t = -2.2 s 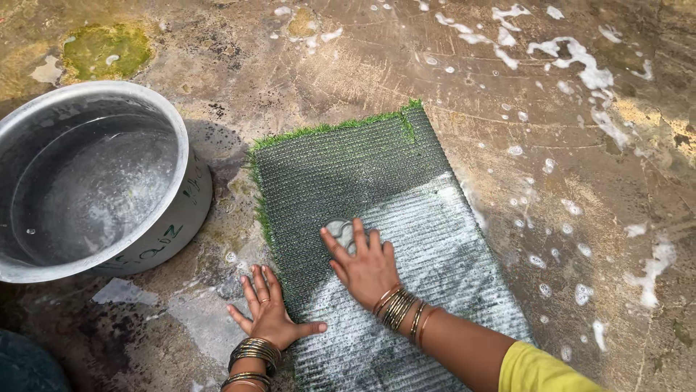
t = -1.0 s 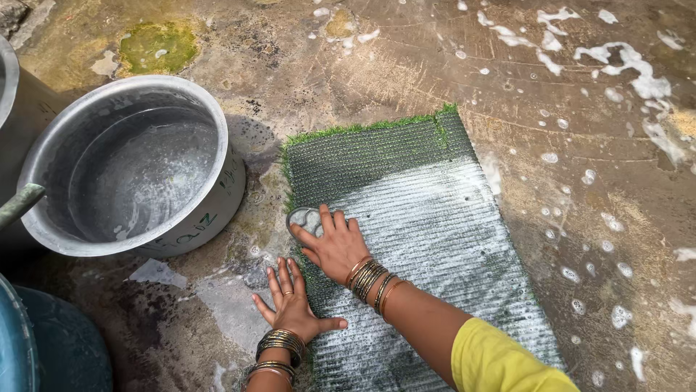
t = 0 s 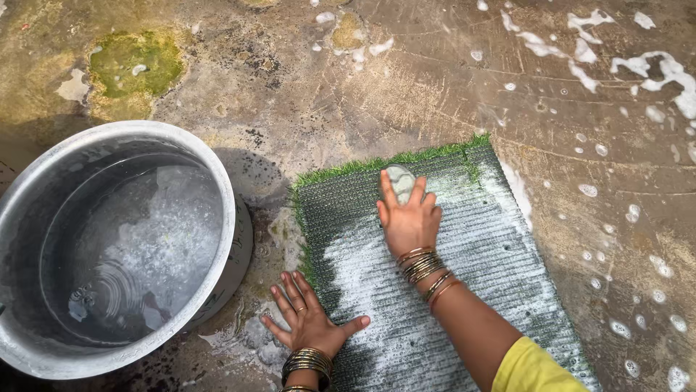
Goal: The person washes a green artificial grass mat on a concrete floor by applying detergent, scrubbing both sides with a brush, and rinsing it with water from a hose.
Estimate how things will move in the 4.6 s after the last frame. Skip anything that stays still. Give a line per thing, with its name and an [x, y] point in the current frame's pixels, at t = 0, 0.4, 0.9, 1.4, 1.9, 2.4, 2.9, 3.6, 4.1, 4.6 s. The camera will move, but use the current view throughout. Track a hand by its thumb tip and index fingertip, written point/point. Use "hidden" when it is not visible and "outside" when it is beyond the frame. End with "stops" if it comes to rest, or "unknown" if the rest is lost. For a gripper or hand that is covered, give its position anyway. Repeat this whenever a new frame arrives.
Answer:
grey oval scrub brush with teal bristles: [399, 185] [495, 146] [465, 149] [366, 187] [407, 271] [362, 283] [317, 262] [394, 185] [345, 221] outside
left hand: [372, 324]/[294, 273] [371, 326]/[295, 276] [370, 323]/[297, 274] [369, 324]/[297, 275] [369, 322]/[297, 276] [367, 328]/[299, 277] [365, 325]/[294, 275] [365, 323]/[296, 273] [367, 322]/[293, 272] [288, 380]/[284, 331]
right hand: [381, 203]/[384, 175] [464, 157]/[473, 129] [447, 163]/[451, 135] [358, 209]/[347, 181] [407, 307]/[388, 277] [357, 313]/[339, 282] [322, 293]/[295, 273] [390, 206]/[380, 186] [349, 248]/[325, 226] outside

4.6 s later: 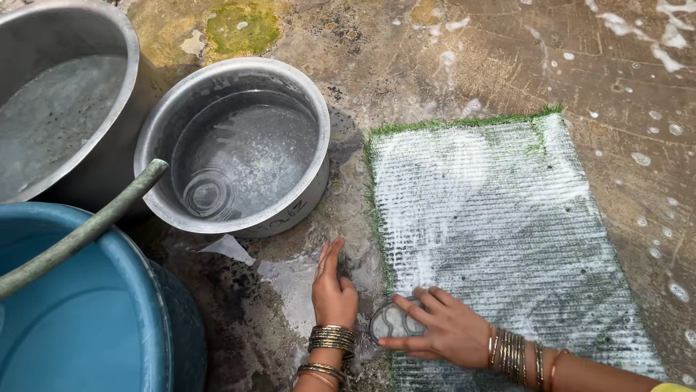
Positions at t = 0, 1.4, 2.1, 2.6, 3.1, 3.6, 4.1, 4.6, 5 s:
grey oval scrub brush with teal bristles: [397, 326] [430, 306] outside [483, 320] [548, 229] [579, 200] [584, 216] [473, 211] [406, 205]
left hand: [336, 279]/[337, 237] [385, 350]/[382, 320] [423, 333]/[400, 302] [409, 334]/[397, 301] [411, 334]/[400, 300] [430, 347]/[399, 301] [460, 374]/[406, 303] stops
right hand: [403, 350]/[374, 333] [421, 338]/[406, 308] outside [469, 352]/[461, 316] [526, 242]/[529, 209] [556, 205]/[566, 178] [555, 226]/[564, 196] [460, 234]/[455, 204] [392, 229]/[389, 199]

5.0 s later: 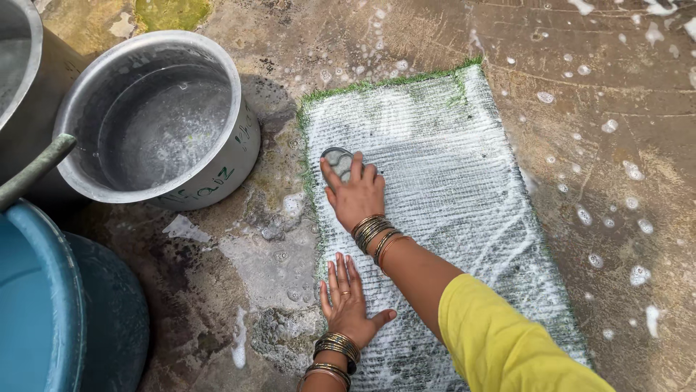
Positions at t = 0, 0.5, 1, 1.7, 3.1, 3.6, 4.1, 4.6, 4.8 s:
grey oval scrub brush with teal bristles: [339, 166] [432, 146] [496, 205] [414, 335] outside [482, 240] [443, 152] [376, 142] [377, 124]
left hand: [397, 318]/[347, 257] [396, 318]/[346, 260] [387, 318]/[339, 260] [384, 330]/[336, 259] [369, 280]/[343, 256] [298, 248]/[306, 244] [291, 233]/[294, 227] [315, 203]/[285, 174] [319, 203]/[283, 172]
right hand: [329, 190]/[322, 160] [412, 163]/[417, 136] [472, 216]/[483, 188] [406, 360]/[401, 324] outside [449, 263]/[452, 232] [429, 165]/[429, 138] [373, 168]/[362, 143] [367, 147]/[364, 121]

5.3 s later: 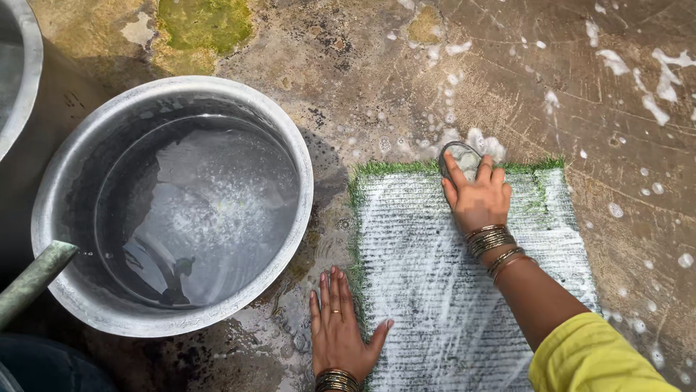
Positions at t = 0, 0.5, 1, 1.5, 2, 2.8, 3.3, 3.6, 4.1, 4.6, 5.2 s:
green artificial grass mat: [478, 310] [478, 310] [478, 310] [478, 310] [478, 310] [478, 310] [478, 310] [478, 310] [509, 371] outside outside
grey oval scrub brush with teal bristles: [461, 163] [368, 159] [419, 147] [519, 157] [559, 192] [545, 331] [572, 359] outside outside outside outside
left hand: [389, 316]/[339, 272] [390, 314]/[336, 272] [388, 315]/[370, 274] [382, 316]/[367, 275] [381, 319]/[366, 279] [382, 319]/[366, 278] [359, 363]/[344, 329] outside/[336, 384] [530, 377]/[494, 351] outside outside/[385, 377]
right hand: [448, 178]/[448, 151] [357, 177]/[348, 151] [397, 171]/[395, 144] [500, 166]/[505, 137] [546, 212]/[545, 184] [539, 357]/[529, 323] [565, 390]/[556, 349] outside outside unknown

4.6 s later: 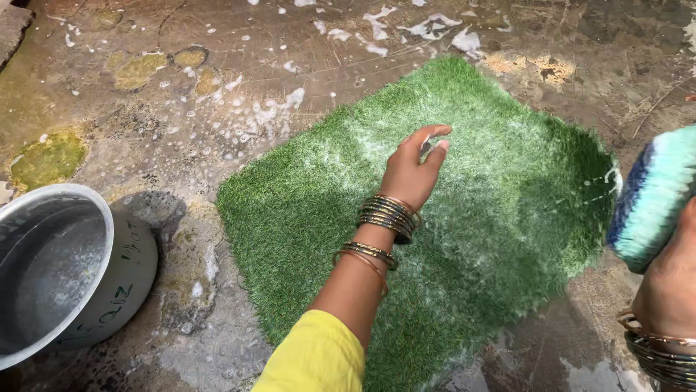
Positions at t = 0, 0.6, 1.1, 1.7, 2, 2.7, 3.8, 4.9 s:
green artificial grass mat: [419, 223] [367, 243] stops
grey oval scrub brush with teal bristles: [658, 198] [416, 263] [402, 252] [481, 201] [328, 321] [390, 349] [307, 310] [340, 172]
left hand: [445, 145]/[446, 129] [297, 317]/[280, 321] [213, 366]/[194, 353] [329, 375]/[269, 312] [330, 380]/[275, 312] [330, 374]/[272, 312] [334, 379]/[277, 312] [337, 371]/[278, 308]
right hand: [681, 209]/outside [416, 263]/[416, 235] [395, 264]/[396, 239] [456, 212]/[461, 187] [326, 355]/[309, 325] [390, 384]/[371, 356] [310, 341]/[290, 318] [328, 189]/[329, 168]

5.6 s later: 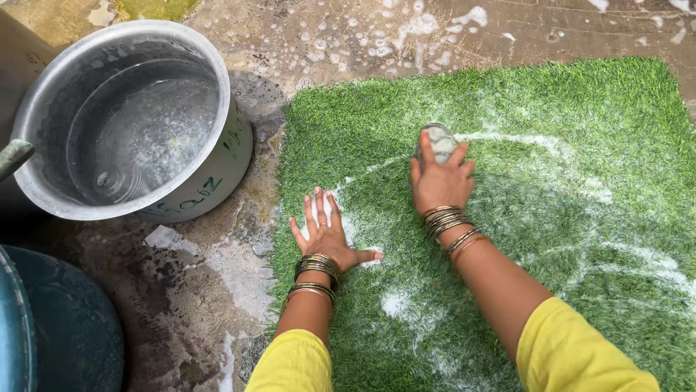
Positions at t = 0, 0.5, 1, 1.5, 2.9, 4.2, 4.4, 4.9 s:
grey oval scrub brush with teal bristles: [437, 145] [626, 145] [379, 122] [394, 187] [483, 319] hidden hidden hidden
left hand: [381, 264]/[326, 196] [378, 259]/[330, 204] [376, 266]/[326, 198] [372, 264]/[322, 196] [403, 301]/[400, 275] outside unknown
right hand: [415, 163]/[425, 137] [595, 149]/[625, 126] [371, 146]/[363, 122] [380, 211]/[378, 183] [464, 346]/[465, 308] unknown

